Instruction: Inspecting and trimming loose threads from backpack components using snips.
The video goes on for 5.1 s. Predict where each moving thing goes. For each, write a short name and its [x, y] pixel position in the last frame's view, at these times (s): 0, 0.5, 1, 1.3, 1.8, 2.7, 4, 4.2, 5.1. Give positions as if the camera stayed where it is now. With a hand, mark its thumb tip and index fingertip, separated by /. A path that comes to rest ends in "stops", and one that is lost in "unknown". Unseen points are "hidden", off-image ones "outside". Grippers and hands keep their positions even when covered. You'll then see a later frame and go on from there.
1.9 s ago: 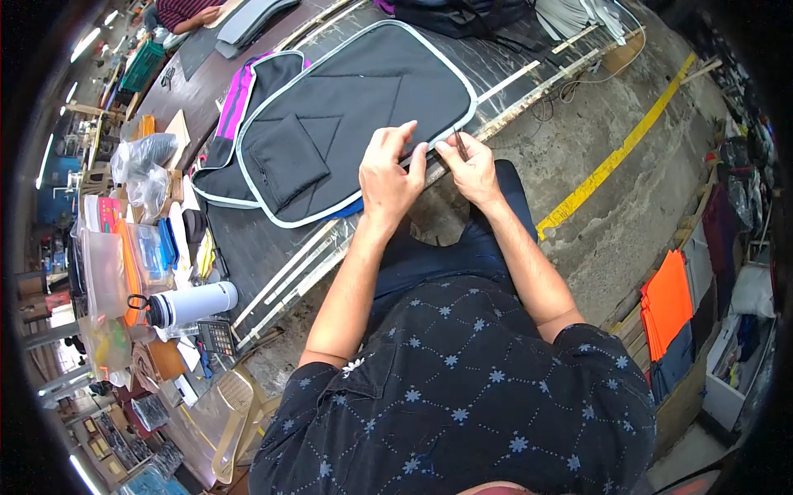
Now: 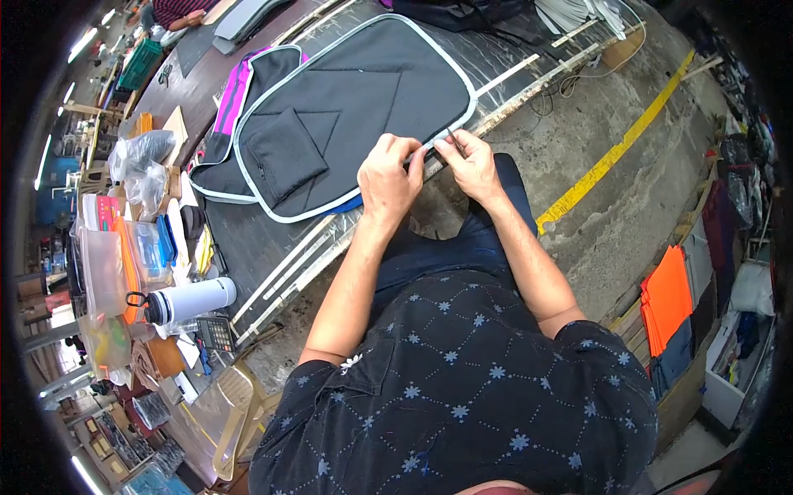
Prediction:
small dark thread snips: [456, 144] [461, 146] [459, 145] [460, 145] [412, 170] [411, 177] [397, 179] [398, 176] [460, 177]
left hand: [417, 147]/[413, 146] [335, 168]/[352, 181] [420, 169]/[411, 162] [465, 251]/[449, 244] [369, 174]/[367, 166] [373, 171]/[373, 173] [380, 175]/[379, 173] [367, 178]/[369, 182] [345, 210]/[340, 202]
right hand: [436, 141]/[435, 146] [440, 143]/[443, 152] [440, 142]/[441, 149] [439, 141]/[441, 151] [389, 172]/[390, 175] [400, 177]/[412, 169] [392, 180]/[405, 171] [394, 181]/[406, 169] [447, 178]/[463, 179]

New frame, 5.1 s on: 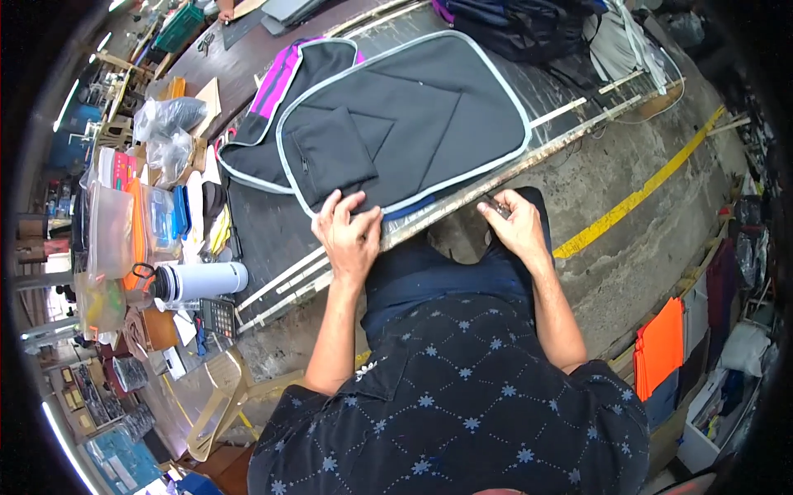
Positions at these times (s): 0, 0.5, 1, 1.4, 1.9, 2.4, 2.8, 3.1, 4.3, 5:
black and blue backpack panel with grey trim and pocket: [399, 125] [399, 125] [399, 125] [399, 125] [399, 125] [404, 126] [401, 122] [392, 147] [381, 141] [374, 154]
small dark thread snips: [496, 205] [541, 198] [540, 195] [540, 196] [539, 197] [551, 133] [530, 163] [499, 256] [480, 207] [476, 211]
left hand: [378, 217]/[375, 208] [245, 210]/[218, 204] [282, 209]/[281, 202] [293, 209]/[291, 202] [324, 203]/[316, 198] [395, 207]/[388, 214] [379, 187]/[378, 195] [317, 163]/[308, 158] [367, 158]/[366, 156] [394, 226]/[381, 191]
right hand: [483, 204]/[497, 207] [528, 184]/[534, 203] [525, 185]/[533, 201] [524, 187]/[535, 204] [523, 187]/[535, 205] [537, 122]/[537, 129] [513, 154]/[514, 162] [481, 254]/[481, 254] [457, 207]/[460, 209] [453, 216]/[457, 218]

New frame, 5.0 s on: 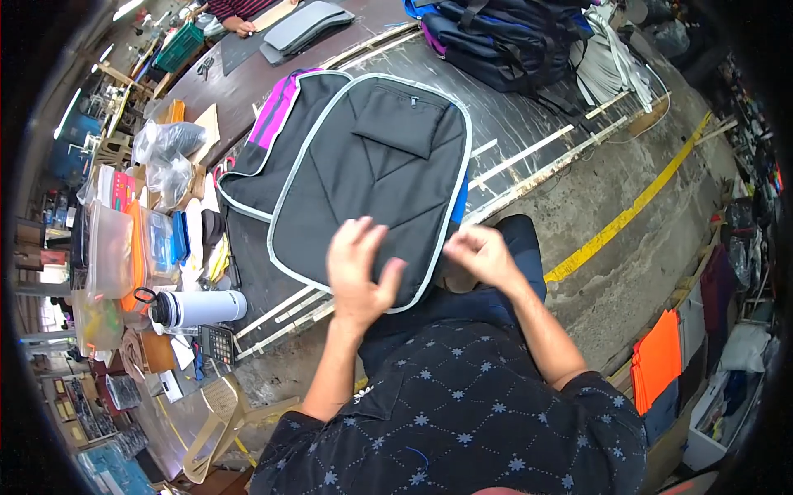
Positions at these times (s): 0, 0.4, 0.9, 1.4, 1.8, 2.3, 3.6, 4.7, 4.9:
black and blue backpack panel with grey trim and pocket: [369, 189] [377, 213] [382, 222] [380, 223] [376, 235] stops
small dark thread snips: [468, 243] [461, 184] [501, 136] [497, 151] [502, 183] [501, 188] [480, 185] [467, 151] [467, 152]
left hand: [389, 259]/[377, 226] [413, 320]/[412, 282] [395, 335]/[395, 307] [446, 227]/[443, 215] [475, 194]/[460, 185] [459, 188]/[458, 186] [455, 181]/[455, 179] [425, 151]/[422, 150] [430, 149]/[425, 149]
right hand: [446, 248]/[450, 249] [459, 184]/[452, 159] [487, 129]/[495, 135] [476, 150]/[475, 155] [483, 179]/[490, 190] [487, 184]/[490, 182] [480, 190]/[485, 182] [454, 149]/[462, 145] [455, 149]/[462, 146]

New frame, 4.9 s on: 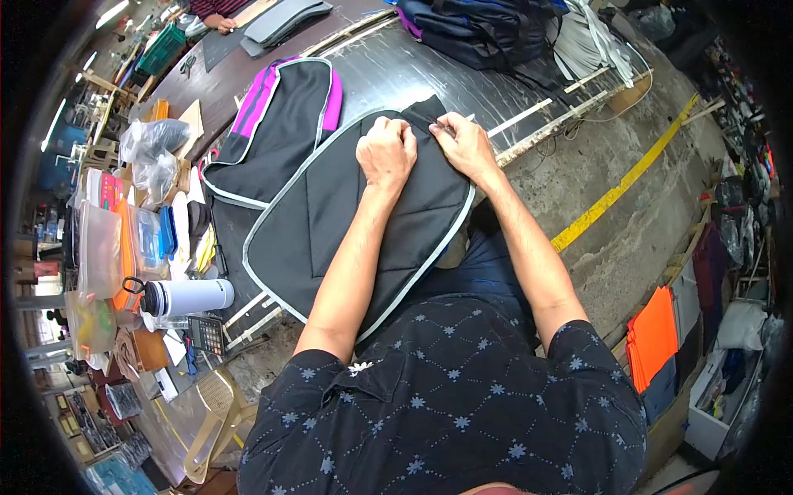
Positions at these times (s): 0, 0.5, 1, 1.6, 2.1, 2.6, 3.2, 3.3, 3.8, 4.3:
small dark thread snips: [445, 127] [429, 135] [427, 130] [441, 129] [435, 113] [437, 113] [426, 132] stops
left hand: [408, 126]/[403, 126] [405, 128]/[402, 128] [404, 126]/[403, 124] [389, 133]/[396, 123] [409, 130]/[402, 126] stops
right hand: [432, 125]/[440, 122] [426, 137]/[429, 127] [426, 134]/[429, 126] [426, 135]/[436, 119] [420, 117]/[420, 124] [423, 118]/[433, 125] stops

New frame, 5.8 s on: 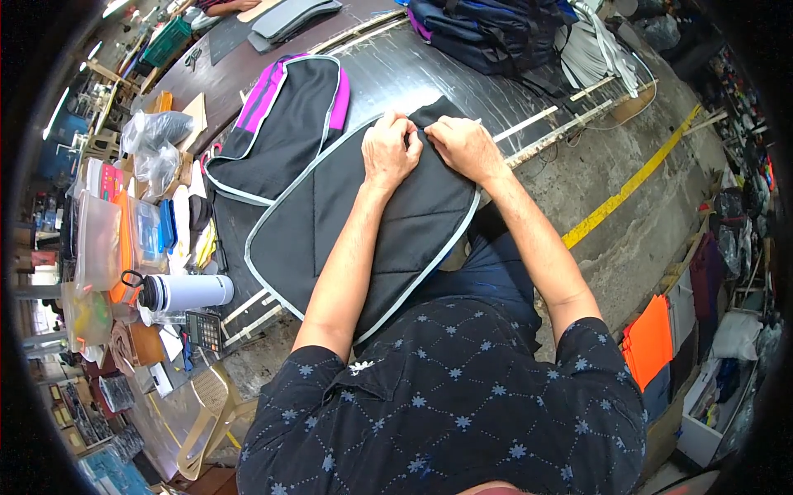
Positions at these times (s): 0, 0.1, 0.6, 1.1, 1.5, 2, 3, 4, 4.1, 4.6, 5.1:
black and blue backpack panel with grey trim and pocket: [363, 220] [361, 221] [362, 224] [366, 190] [355, 128] [353, 128] [387, 118] [387, 117] [388, 116] [385, 107] [387, 109]
small dark thread snips: [429, 134] [429, 134] [546, 176] [501, 176] [526, 162] [467, 256] [455, 206] [481, 191] [476, 170] [440, 151] [443, 153]
left hand: [413, 131]/[410, 127] [410, 130]/[407, 126] [205, 179]/[199, 195] [248, 194]/[260, 198] [291, 193]/[301, 198] [318, 235]/[315, 232] [422, 188]/[437, 200] [421, 192]/[428, 180] [423, 187]/[429, 179] [403, 137]/[411, 132] [412, 141]/[421, 138]
right hand: [433, 136]/[432, 132] [432, 138]/[431, 130] [531, 169]/[530, 168] [473, 177]/[475, 177] [508, 157]/[515, 175] [455, 255]/[459, 259] [445, 204]/[456, 195] [466, 186]/[475, 171] [462, 168]/[469, 153] [425, 145]/[437, 129] [426, 148]/[443, 137]

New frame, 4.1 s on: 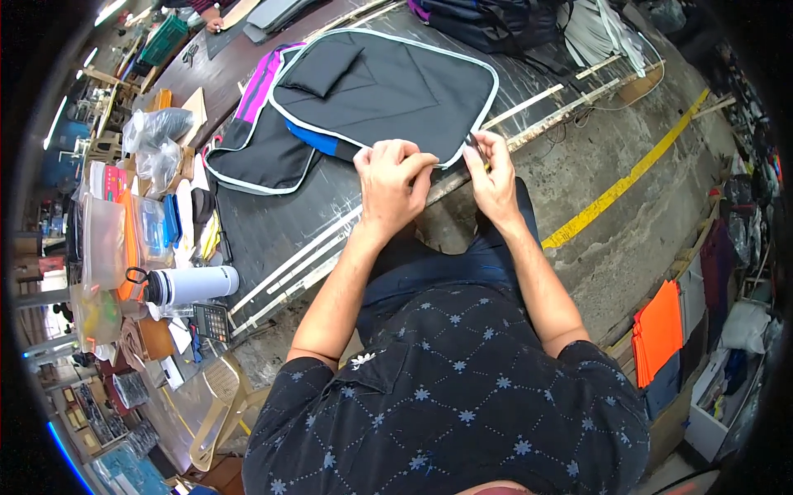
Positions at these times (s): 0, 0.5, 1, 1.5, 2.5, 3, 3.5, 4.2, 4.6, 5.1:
black and blue backpack panel with grey trim and pocket: [385, 98] [382, 89] [385, 91] [381, 92] [379, 113] [376, 111] [375, 110] [376, 109] [379, 105] [382, 104]
small dark thread snips: [480, 151] [441, 132] [444, 133] [461, 152] [474, 153] [425, 161] [426, 156] [431, 151] [448, 147] [444, 152]
left hand: [425, 169]/[430, 161] [403, 119]/[411, 114] [412, 122]/[421, 119] [400, 129]/[406, 124] [354, 185]/[353, 183] [389, 186]/[377, 177] [383, 190]/[377, 186] [395, 178]/[387, 173] [405, 182]/[398, 174] [408, 165]/[398, 161]
right hand: [465, 149]/[472, 133] [425, 126]/[437, 109] [426, 129]/[443, 117] [441, 145]/[455, 131] [460, 154]/[459, 134] [406, 173]/[414, 179] [404, 170]/[412, 175] [410, 162]/[418, 168] [436, 158]/[442, 128] [430, 159]/[437, 151]

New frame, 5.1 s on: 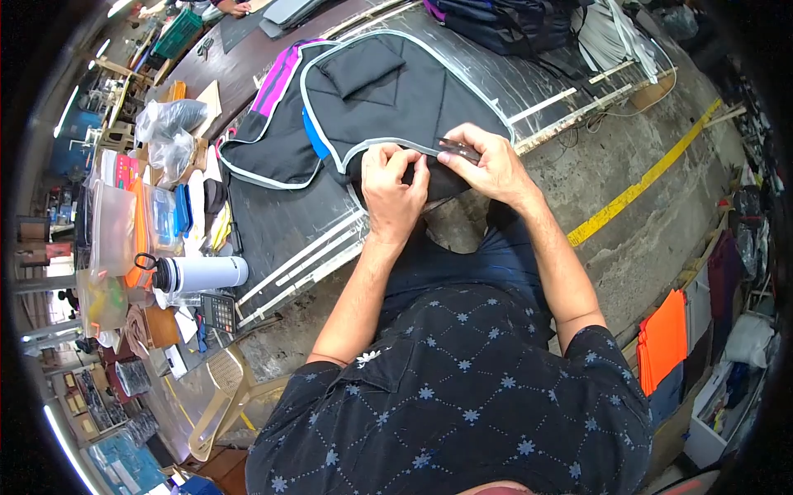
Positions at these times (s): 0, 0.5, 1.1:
small dark thread snips: [458, 150] [446, 160] [442, 162]

